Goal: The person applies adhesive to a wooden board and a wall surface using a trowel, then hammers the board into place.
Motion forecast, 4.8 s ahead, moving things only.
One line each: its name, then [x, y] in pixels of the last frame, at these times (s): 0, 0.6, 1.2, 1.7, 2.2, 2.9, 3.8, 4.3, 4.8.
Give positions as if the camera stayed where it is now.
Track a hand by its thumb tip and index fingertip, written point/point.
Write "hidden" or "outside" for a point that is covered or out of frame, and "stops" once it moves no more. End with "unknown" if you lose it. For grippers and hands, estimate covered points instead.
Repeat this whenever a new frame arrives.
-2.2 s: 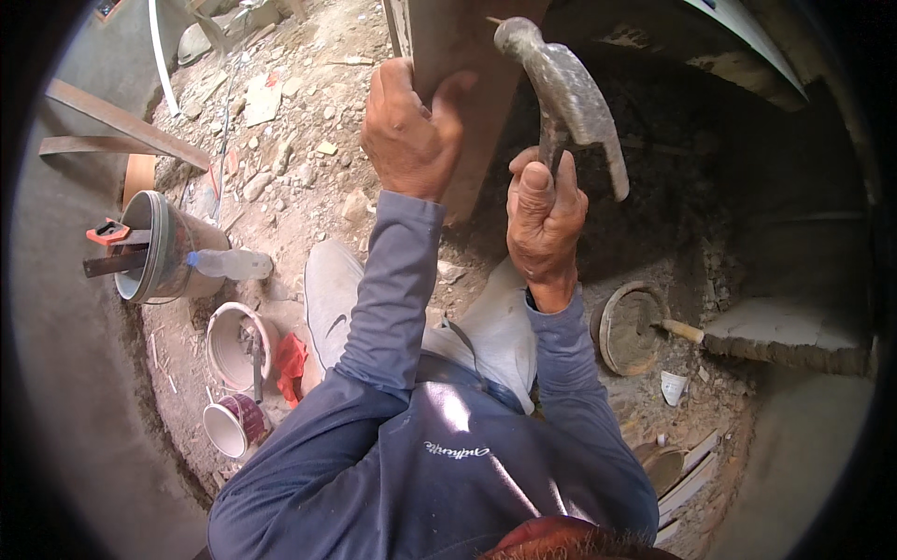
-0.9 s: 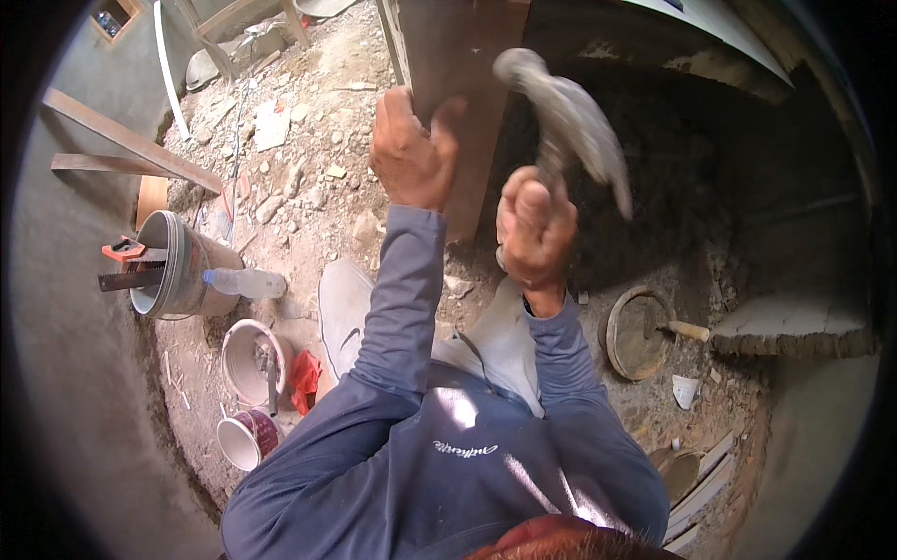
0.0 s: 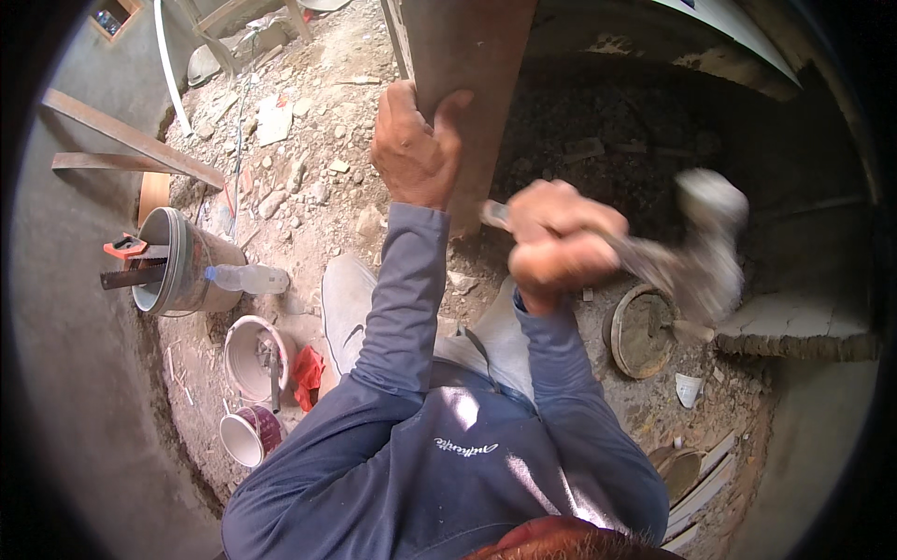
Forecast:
claw hammer: [659, 263] [614, 192] [704, 211] [510, 293] [419, 305] [429, 292] [436, 296] stops
plumb line with wooden spool: hidden hidden hidden hidden hidden [284, 346] [212, 393] [242, 329] [263, 309]
left hand: [463, 97]/[420, 95] [462, 96]/[421, 98] [467, 97]/[423, 94] [442, 120]/[407, 128] [292, 373]/[293, 376] [278, 337]/[274, 344] [199, 394]/[206, 376] [218, 324]/[231, 305] [230, 311]/[247, 303]
right hand: [570, 221]/[528, 201] [556, 216]/[526, 206] [591, 201]/[553, 199] [549, 286]/[536, 299] [453, 299]/[462, 301] [483, 307]/[480, 302] [437, 295]/[442, 291] [262, 340]/[264, 341] [373, 320]/[378, 300]

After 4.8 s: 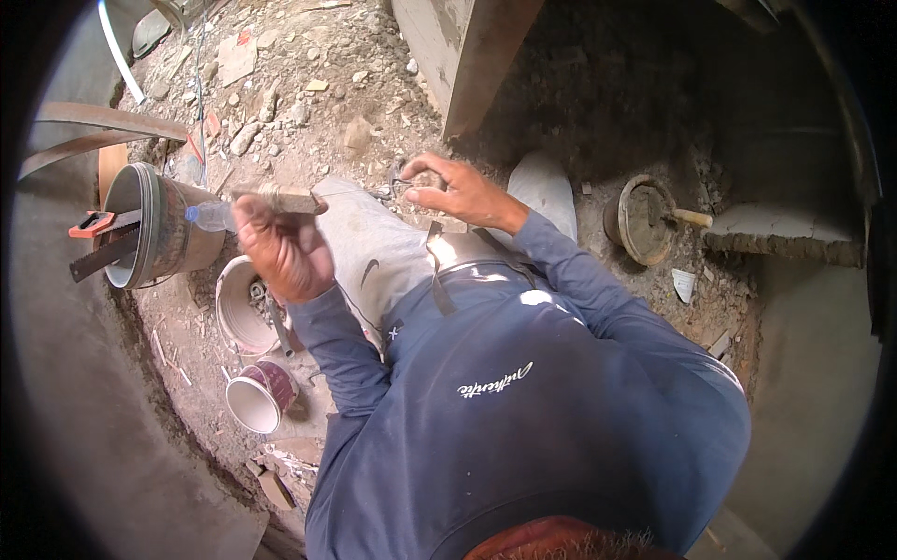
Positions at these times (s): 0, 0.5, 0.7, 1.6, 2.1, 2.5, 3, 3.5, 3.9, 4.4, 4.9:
plumb line with wooden spool: [280, 203] [378, 184] [409, 177] [413, 90] [502, 21] outside outside [451, 133] [507, 41] [514, 76] outside
left hand: [244, 206]/[264, 192] [378, 176]/[349, 165] [417, 175]/[387, 162] [424, 130]/[420, 104] [417, 56]/[422, 45] [450, 56]/[456, 49] [408, 51]/[415, 39] [458, 43]/[454, 36] [480, 51]/[479, 38] [434, 23]/[431, 18] [476, 48]/[472, 34]
right hand: [409, 201]/[407, 183] [432, 213]/[427, 192] [443, 183]/[407, 186] [432, 82]/[407, 56] [538, 16]/[497, 12] outside outside [548, 14]/[539, 4] outside [543, 82]/[527, 63] outside

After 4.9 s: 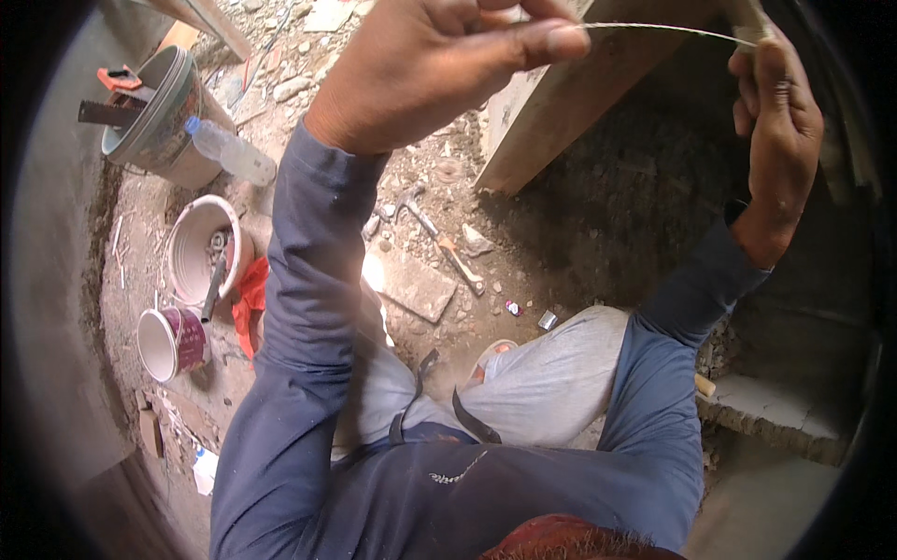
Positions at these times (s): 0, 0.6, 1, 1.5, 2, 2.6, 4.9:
plumb line with wooden spool: [743, 25] [818, 119] [737, 98] outside [627, 34] hidden [570, 76]
left hand: [566, 40]/[567, 30] [589, 117]/[605, 124] [505, 22]/[522, 21] [536, 68]/[544, 82] [535, 181]/[533, 176] [481, 198]/[482, 195] [475, 178]/[481, 172]
right hand: [759, 55]/[736, 30] [846, 128]/[818, 84] [873, 293]/[865, 223] unknown

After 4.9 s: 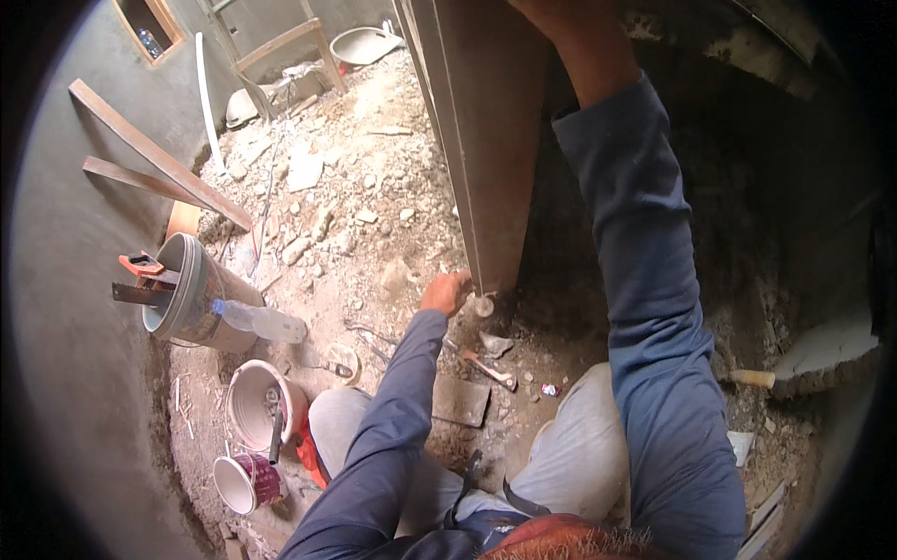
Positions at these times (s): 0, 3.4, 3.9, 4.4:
plumb line with wooden spool: [465, 189] hidden [481, 306] [490, 312]
left hand: [461, 292]/[464, 284] [463, 293]/[466, 278] [489, 327]/[475, 297] [487, 320]/[475, 300]

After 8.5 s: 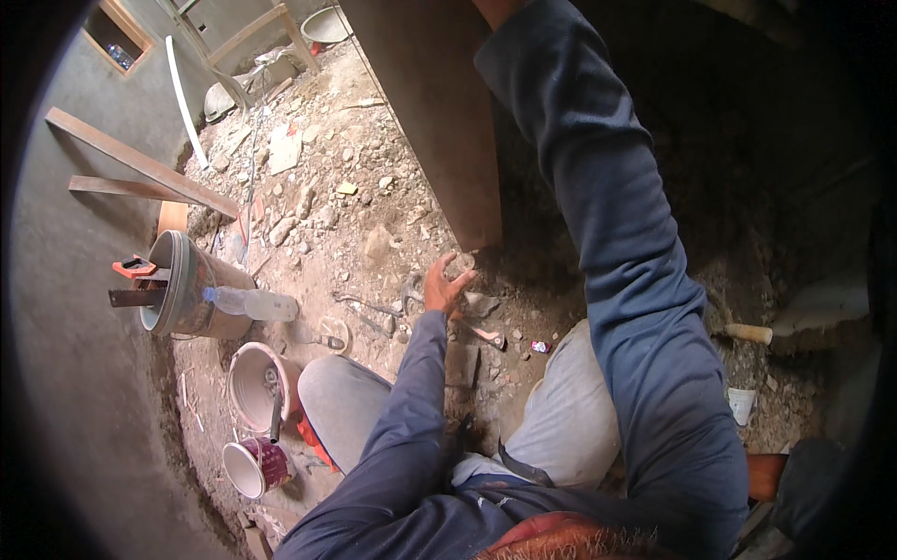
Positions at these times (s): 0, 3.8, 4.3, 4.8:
plumb line with wooden spool: [460, 266] hidden [483, 193] [235, 299]
left hand: [473, 273]/[453, 254] [431, 280]/[432, 277] [472, 266]/[468, 259] [228, 304]/[240, 310]

